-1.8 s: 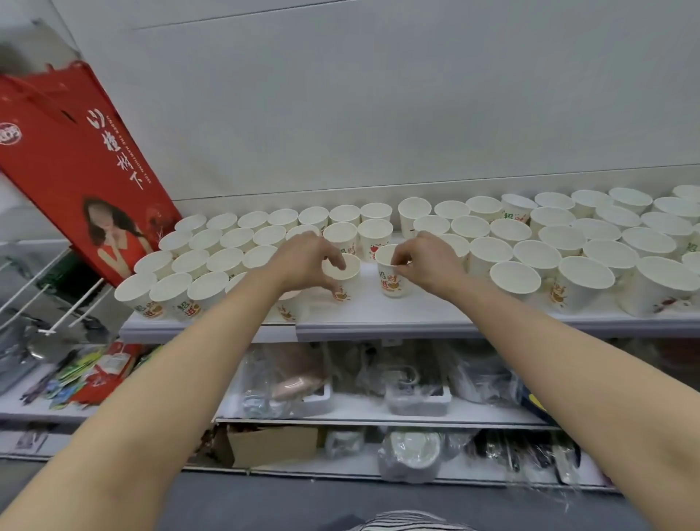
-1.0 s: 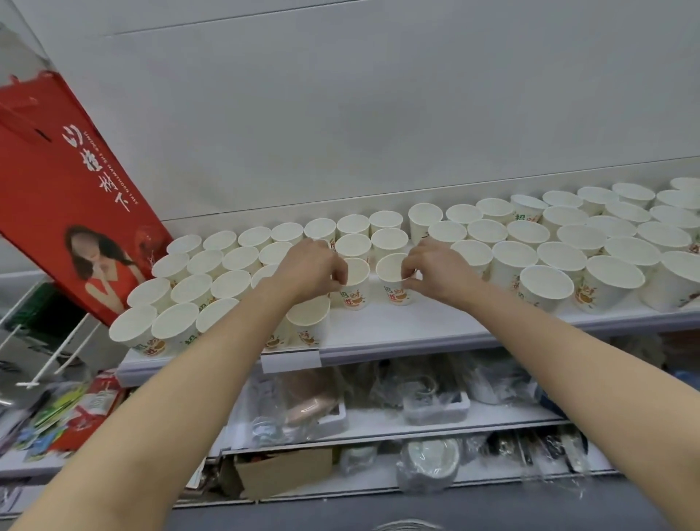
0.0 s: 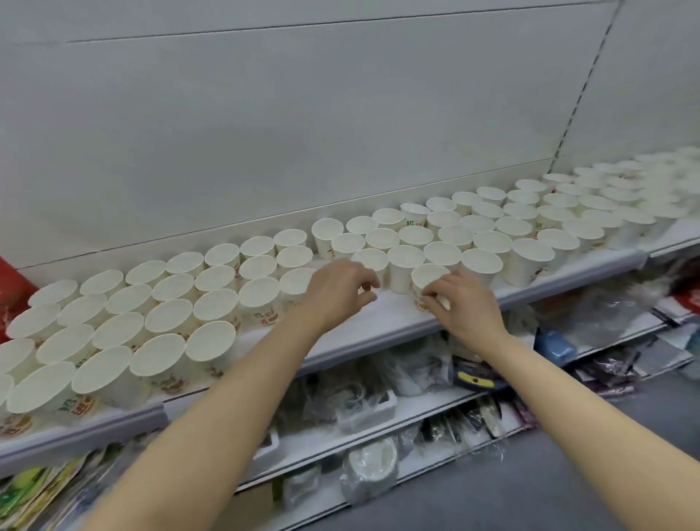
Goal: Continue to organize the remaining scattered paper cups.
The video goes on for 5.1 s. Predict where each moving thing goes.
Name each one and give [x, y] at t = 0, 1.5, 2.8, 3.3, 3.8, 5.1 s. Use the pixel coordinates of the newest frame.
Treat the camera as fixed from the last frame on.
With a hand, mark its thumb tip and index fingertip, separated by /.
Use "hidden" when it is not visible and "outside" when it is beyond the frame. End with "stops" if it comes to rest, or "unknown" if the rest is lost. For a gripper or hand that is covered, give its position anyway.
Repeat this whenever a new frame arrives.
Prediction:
white printed paper cup: [430, 285] [270, 328] [270, 332] [268, 333] [271, 332] [255, 328]
white printed paper cup: [480, 267] [324, 314] [310, 321] [312, 319] [308, 319] [318, 315]
left hand: [376, 289]/[379, 280] [272, 326]/[272, 325] [273, 338]/[272, 334] [265, 346]/[262, 328] [277, 338]/[274, 329] [354, 240]/[355, 239]
right hand: [427, 297]/[430, 297] [332, 315]/[332, 311] [319, 318]/[317, 317] [314, 321]/[315, 315] [313, 321]/[311, 318] [409, 239]/[414, 239]

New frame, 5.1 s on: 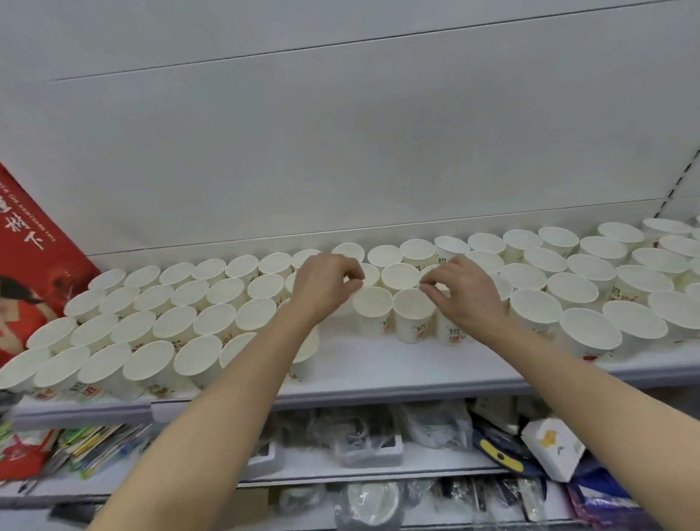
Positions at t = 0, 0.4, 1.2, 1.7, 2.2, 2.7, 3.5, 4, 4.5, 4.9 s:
white printed paper cup: [372, 310] [372, 310] [376, 309] [369, 331] [367, 346] stops
white printed paper cup: [413, 314] [413, 314] [411, 312] [409, 329] [413, 336] stops
white printed paper cup: [366, 276] [366, 276] [366, 276] [366, 276] [362, 285] [361, 298] stops
white printed paper cup: [400, 279] [400, 279] [400, 279] [400, 279] [398, 284] [405, 293] stops
white printed paper cup: [348, 253] [348, 253] [348, 253] [348, 253] [348, 253] [348, 253] [344, 266] [345, 265] [342, 260] [342, 260]
left hand: [359, 277]/[361, 275] [338, 264]/[346, 259] [383, 312]/[380, 300] [364, 327]/[362, 329] [358, 280]/[362, 268] [360, 310]/[357, 300] [339, 270]/[338, 265] [340, 264]/[339, 266] [352, 286]/[350, 283] [339, 278]/[341, 277]
right hand: [423, 285]/[428, 286] [409, 258]/[401, 258] [408, 326]/[413, 308] [411, 338]/[414, 337] [403, 278]/[400, 269] [401, 287]/[403, 288] [382, 266]/[377, 267] [381, 265]/[377, 263] [414, 280]/[413, 278] [419, 276]/[420, 276]

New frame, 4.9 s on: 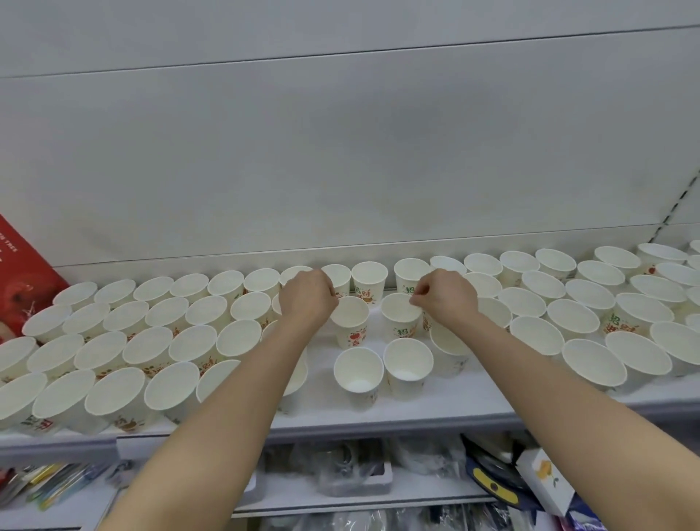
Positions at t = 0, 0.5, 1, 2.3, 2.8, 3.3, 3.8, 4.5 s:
white printed paper cup: [359, 377] [359, 377] [359, 377] [359, 377] [342, 370] [338, 365] [334, 352] hidden
white printed paper cup: [408, 367] [408, 367] [408, 367] [408, 367] [399, 370] [391, 365] [376, 349] [383, 340]
white printed paper cup: [350, 321] [337, 315] [335, 318] [339, 306] stops
white printed paper cup: [401, 315] [392, 314] [381, 311] stops
left hand: [330, 299]/[331, 298] [319, 300]/[321, 302] [332, 296]/[327, 295] [348, 332]/[344, 328] [324, 338]/[327, 339] [348, 376]/[342, 358] [338, 350]/[339, 344] [368, 334]/[368, 328]
right hand: [414, 298]/[415, 299] [406, 292]/[405, 294] [403, 293]/[403, 293] [409, 322]/[412, 314] [412, 337]/[415, 335] [399, 350]/[396, 341] [379, 364]/[386, 346] [423, 353]/[432, 340]

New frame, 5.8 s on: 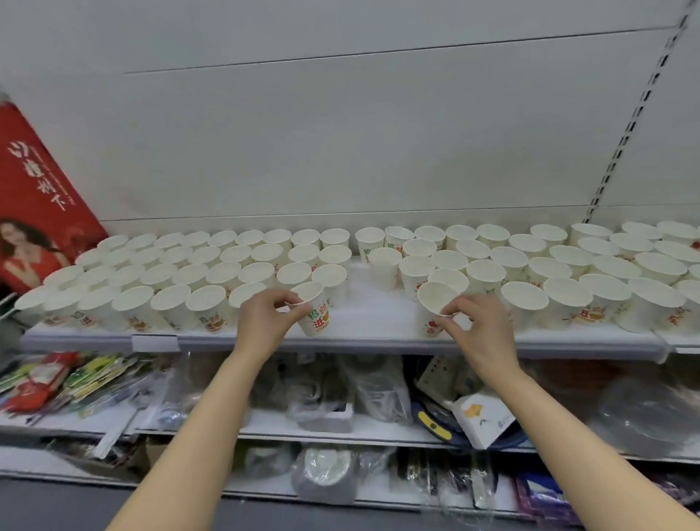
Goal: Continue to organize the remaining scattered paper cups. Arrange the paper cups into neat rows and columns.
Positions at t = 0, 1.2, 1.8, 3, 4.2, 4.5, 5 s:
white printed paper cup: [311, 308] [287, 308] [285, 308] [280, 304] stops
white printed paper cup: [436, 308] [322, 309] stops
left hand: [312, 303]/[303, 306] [290, 307]/[289, 304] [280, 304]/[281, 300] [329, 260]/[330, 258] [372, 234]/[375, 229] [379, 246]/[379, 246] [367, 254]/[373, 257]
right hand: [436, 320]/[443, 318] [320, 310]/[321, 303] [319, 308]/[319, 302] [407, 283]/[408, 283] [402, 233]/[402, 234] [446, 265]/[446, 263] [450, 302]/[451, 296]

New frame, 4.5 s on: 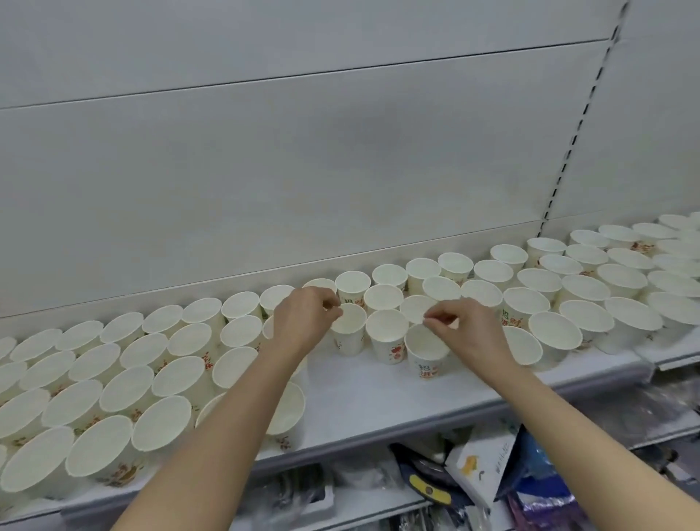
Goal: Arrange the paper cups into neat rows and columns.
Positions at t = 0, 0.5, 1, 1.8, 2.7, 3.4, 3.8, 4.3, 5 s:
white printed paper cup: [348, 327] [338, 335] [323, 316] stops
white printed paper cup: [387, 335] [387, 335] [391, 337] [342, 363] [336, 363] [329, 351] stops
white printed paper cup: [427, 351] [428, 352] [427, 361] [371, 338] [383, 362] [364, 407] [337, 403] stops
white printed paper cup: [521, 349] [521, 349] [521, 349] [521, 349] [521, 349] [521, 349] [521, 349] [510, 353] [443, 353]
left hand: [339, 306]/[339, 306] [327, 321]/[335, 322] [387, 343]/[387, 332] [333, 367]/[334, 366] [335, 371]/[333, 355] [358, 405]/[352, 399] [331, 402]/[329, 396] [432, 400]/[428, 375] [458, 361]/[455, 360]
right hand: [425, 322]/[425, 320] [438, 367]/[439, 361] [439, 368]/[440, 364] [383, 331]/[379, 335] [393, 359]/[393, 357] [367, 400]/[365, 397] [390, 398]/[387, 390] [505, 396]/[506, 387] [568, 360]/[571, 342]

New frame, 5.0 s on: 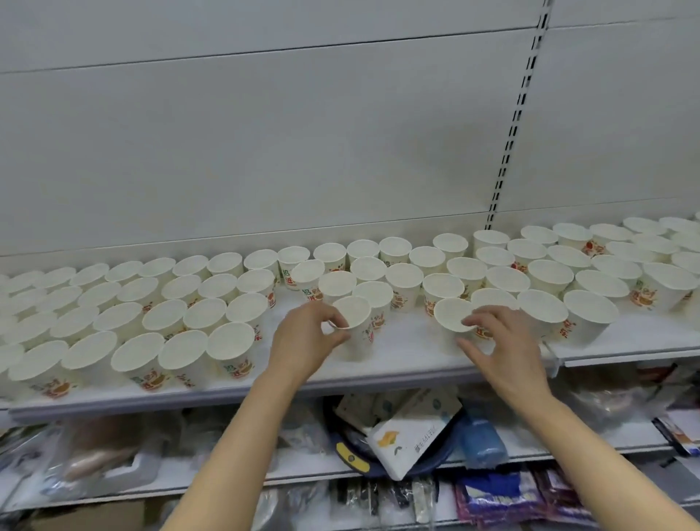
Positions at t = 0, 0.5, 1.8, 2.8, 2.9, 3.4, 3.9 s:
white printed paper cup: [352, 325] [313, 328] [342, 310] [309, 301] [302, 292] [292, 312] [291, 312]
white printed paper cup: [455, 323] [423, 326] [417, 317] stops
white printed paper cup: [337, 287] [337, 287] [337, 287] [337, 287] [336, 289] [332, 297] [326, 298]
left hand: [351, 329]/[346, 328] [308, 332]/[304, 332] [290, 280]/[288, 281] [302, 298]/[301, 295] [293, 293]/[290, 292] [286, 311]/[285, 310] [284, 313]/[285, 311]
right hand: [462, 342]/[467, 325] [427, 338]/[435, 334] [316, 309]/[336, 287] [281, 307]/[303, 282] [299, 295]/[316, 273] [342, 304]/[340, 302] [329, 307]/[333, 304]

